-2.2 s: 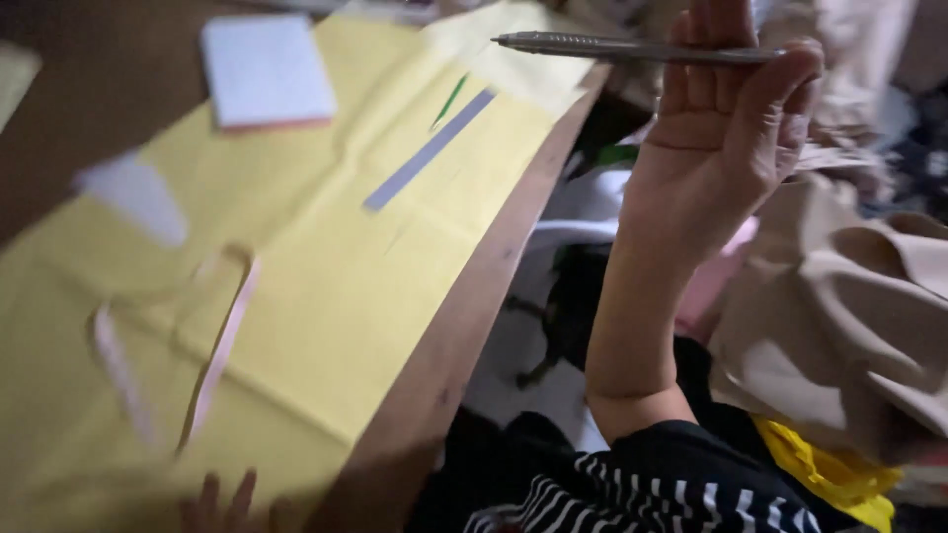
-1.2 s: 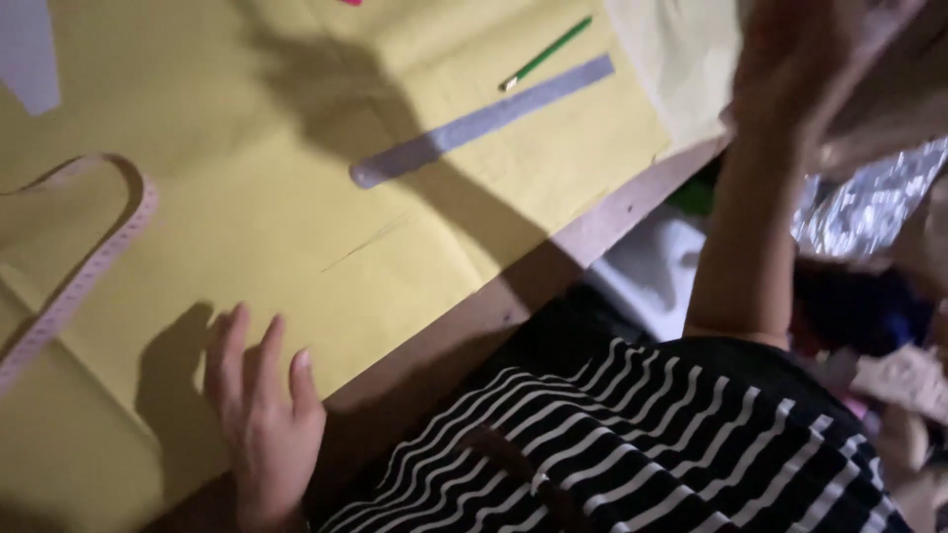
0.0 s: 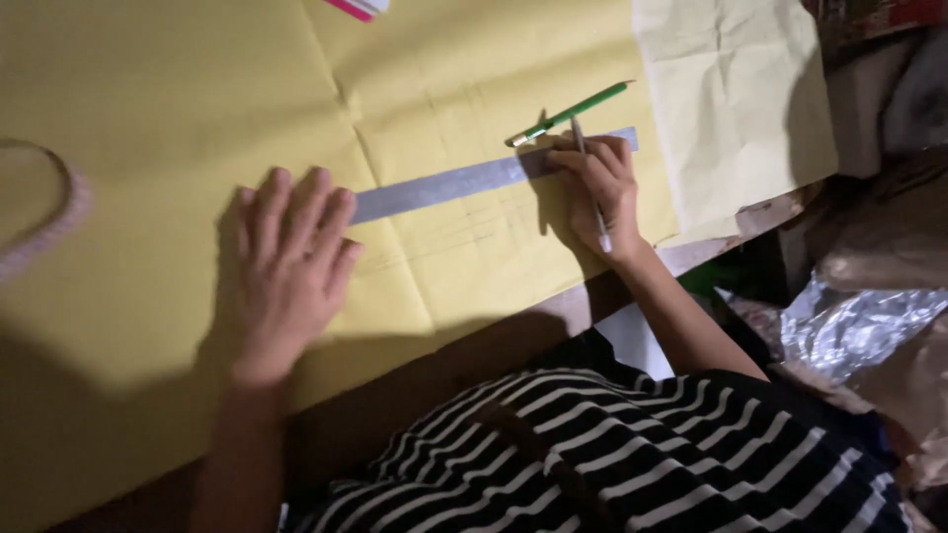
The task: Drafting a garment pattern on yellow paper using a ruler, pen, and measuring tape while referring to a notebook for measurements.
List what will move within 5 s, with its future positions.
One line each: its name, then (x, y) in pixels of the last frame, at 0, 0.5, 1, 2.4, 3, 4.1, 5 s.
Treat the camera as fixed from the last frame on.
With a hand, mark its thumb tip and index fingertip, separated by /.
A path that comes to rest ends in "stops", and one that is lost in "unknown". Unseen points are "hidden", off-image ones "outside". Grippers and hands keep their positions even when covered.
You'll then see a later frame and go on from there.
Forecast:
grey ballpoint pen: (591, 184) (599, 182) (593, 184) (370, 213) (367, 219) (347, 237) (412, 229)
straight steel ruler: (474, 178) (475, 188) (478, 188) (458, 244) stops
left hand: (358, 241)/(342, 191) (363, 234)/(344, 217) (361, 225)/(342, 211) (513, 293)/(475, 243) (510, 289)/(472, 245) (507, 284)/(478, 240) (501, 281)/(476, 238)
right hand: (575, 172)/(552, 158) (569, 182)/(561, 159) (568, 177)/(558, 156) (353, 270)/(352, 261) (334, 274)/(357, 263) (330, 278)/(349, 260) (393, 262)/(415, 252)

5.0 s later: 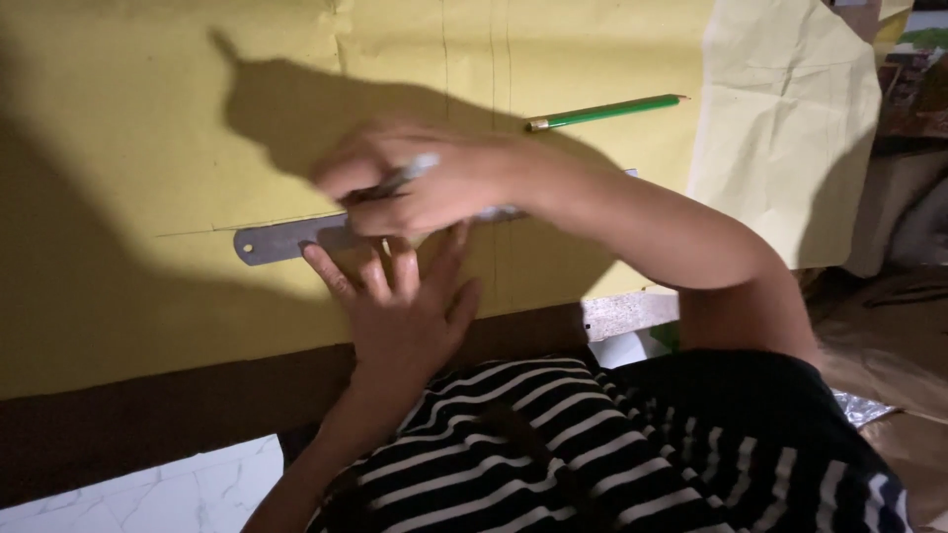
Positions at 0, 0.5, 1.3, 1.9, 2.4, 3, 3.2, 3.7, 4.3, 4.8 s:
grey ballpoint pen: (388, 184) (557, 159) (290, 172) (397, 110) (350, 149) (494, 101) (552, 122) (559, 135) (551, 165) (523, 182)
left hand: (476, 275)/(462, 217) (476, 276)/(463, 216) (477, 284)/(458, 220) (489, 288)/(470, 237) (483, 290)/(469, 236) (479, 288)/(452, 223) stops
right hand: (353, 217)/(383, 214) (512, 176)/(530, 181) (273, 209)/(293, 215) (349, 157)/(337, 147) (315, 199)/(325, 183) (453, 160)/(470, 146) (505, 171)/(517, 168) (514, 185)/(530, 174) (502, 193)/(521, 191) (502, 195)/(522, 190)

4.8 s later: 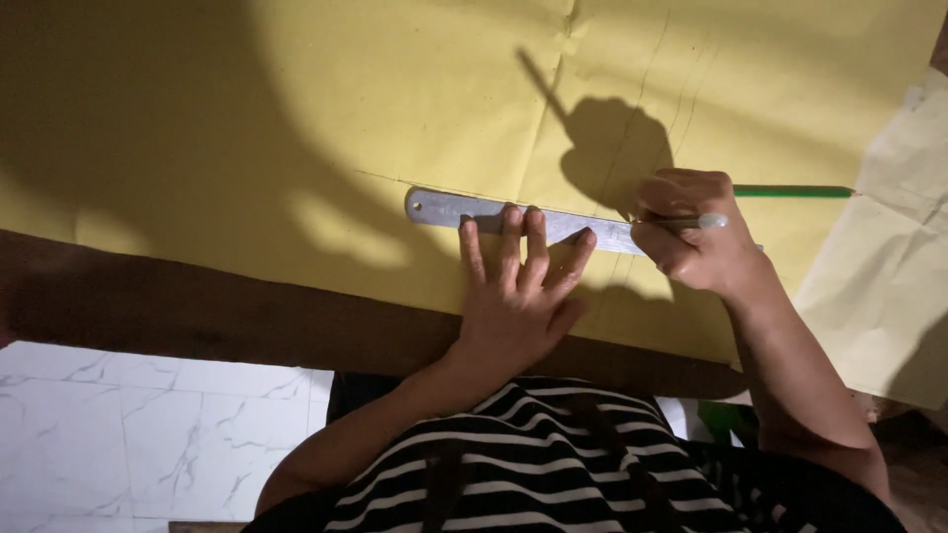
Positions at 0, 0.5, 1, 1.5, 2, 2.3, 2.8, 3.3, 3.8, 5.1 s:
grey ballpoint pen: (678, 222) (652, 227) (568, 226) (481, 173) (509, 137) (504, 143) (496, 144) (455, 165) (454, 163) (512, 156)
straight steel ruler: (575, 231) (575, 228) (557, 227) (572, 230) (558, 253) (559, 251) (561, 249) (563, 254) (563, 255) (572, 253)
left hand: (588, 298)/(591, 236) (589, 295)/(591, 236) (579, 298)/(577, 253) (576, 299)/(574, 257) (558, 292)/(574, 261) (552, 287)/(575, 258) (553, 289)/(580, 261) (568, 301)/(593, 268) (569, 304)/(595, 265) (560, 294)/(582, 262)
right hand: (650, 227)/(677, 229) (640, 228)/(659, 232) (548, 222)/(575, 230) (450, 195)/(466, 201) (455, 184)/(488, 174) (450, 186)/(487, 178) (449, 178)/(480, 175) (443, 191)/(468, 185) (447, 191)/(473, 180) (465, 171)/(485, 185)

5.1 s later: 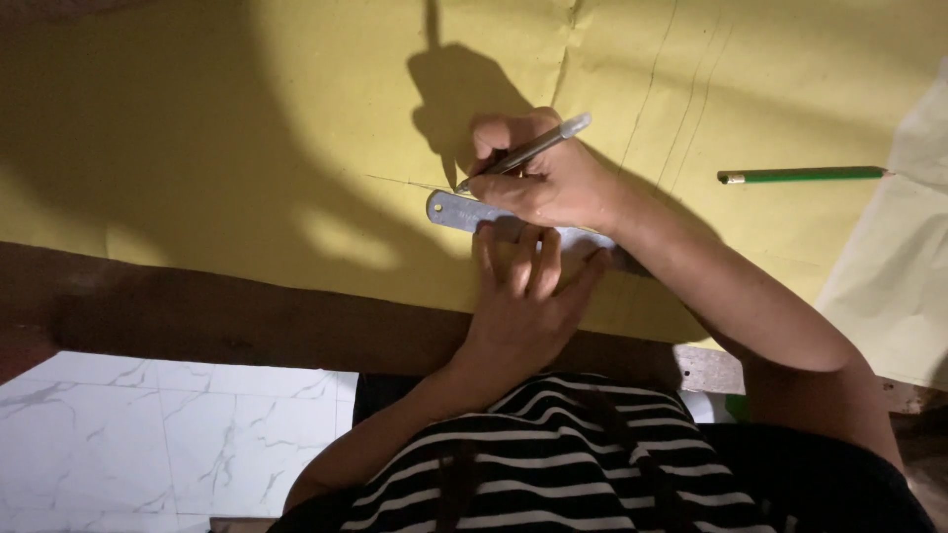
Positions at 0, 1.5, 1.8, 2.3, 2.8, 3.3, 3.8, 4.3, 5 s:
grey ballpoint pen: (524, 151) (490, 176) (646, 212) (716, 219) (763, 232) (740, 240) (681, 244) (565, 204) (662, 217)
straight steel ruler: (590, 246) (562, 250) (560, 244) (572, 246) (567, 246) (571, 247) stops
left hand: (578, 287)/(600, 254) (586, 300)/(612, 256) (587, 297)/(606, 258) (593, 296)/(612, 256) (590, 295)/(614, 257) (596, 295)/(617, 255) (592, 298)/(611, 254) stops
right hand: (478, 169)/(498, 181) (469, 190)/(480, 201) (592, 220)/(602, 230) (678, 233)/(696, 241) (677, 241)/(690, 236) (668, 247)/(675, 251) (653, 249)/(659, 247) (542, 224)/(560, 223) (596, 235)/(617, 244)

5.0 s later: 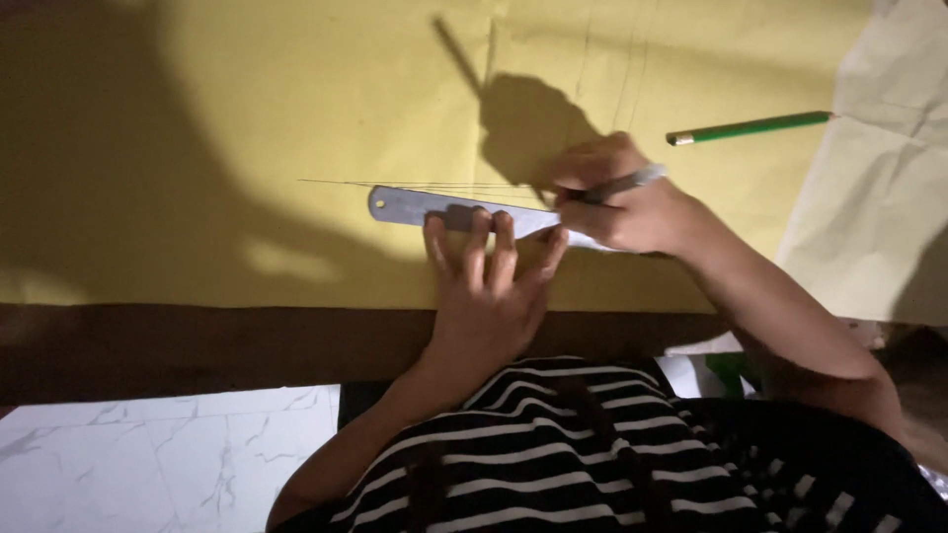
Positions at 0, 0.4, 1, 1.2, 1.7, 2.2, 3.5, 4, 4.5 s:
grey ballpoint pen: (610, 188) (803, 146) (768, 224) (851, 272) outside (932, 178) (796, 77) (887, 138) (849, 141)
straight steel ruler: (536, 225) (537, 245) (540, 247) (556, 248) stops
left hand: (545, 281)/(567, 233) (530, 275)/(562, 246) (600, 288)/(590, 245) (752, 447)/(745, 439) unknown
right hand: (547, 214)/(569, 221) (706, 188)/(725, 171) (715, 216)/(717, 222) (783, 237)/(786, 251) (946, 307)/(929, 303) (866, 161)/(868, 123) (770, 65)/(759, 35) (832, 105)/(841, 92) (769, 122)/(788, 114)

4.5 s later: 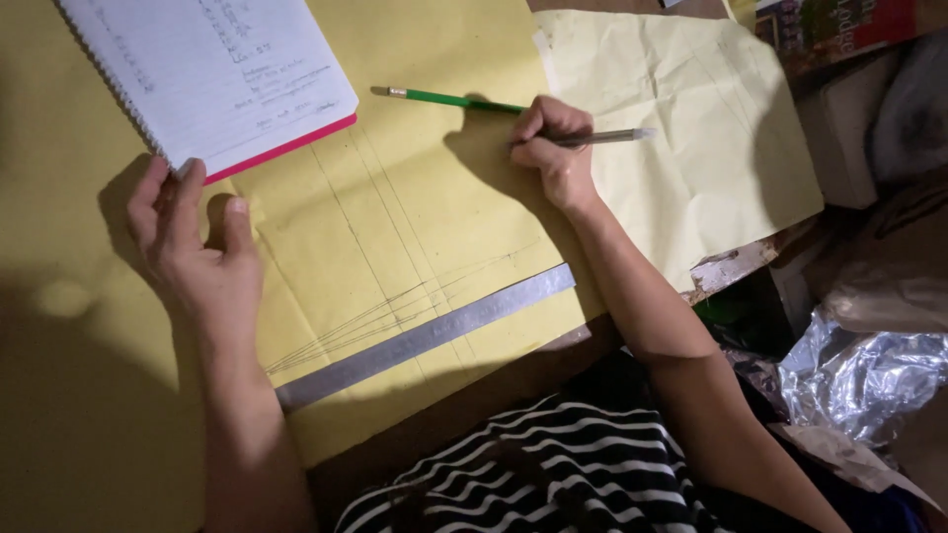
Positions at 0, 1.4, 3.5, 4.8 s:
grey ballpoint pen: (584, 138) (565, 171) (569, 177) (576, 172)
left hand: (230, 202)/(202, 170) (236, 197)/(206, 166) (228, 182)/(204, 153) (223, 190)/(198, 159)
right hand: (520, 155)/(526, 144) (510, 188)/(522, 188) (522, 168)/(527, 167) (515, 180)/(529, 179)

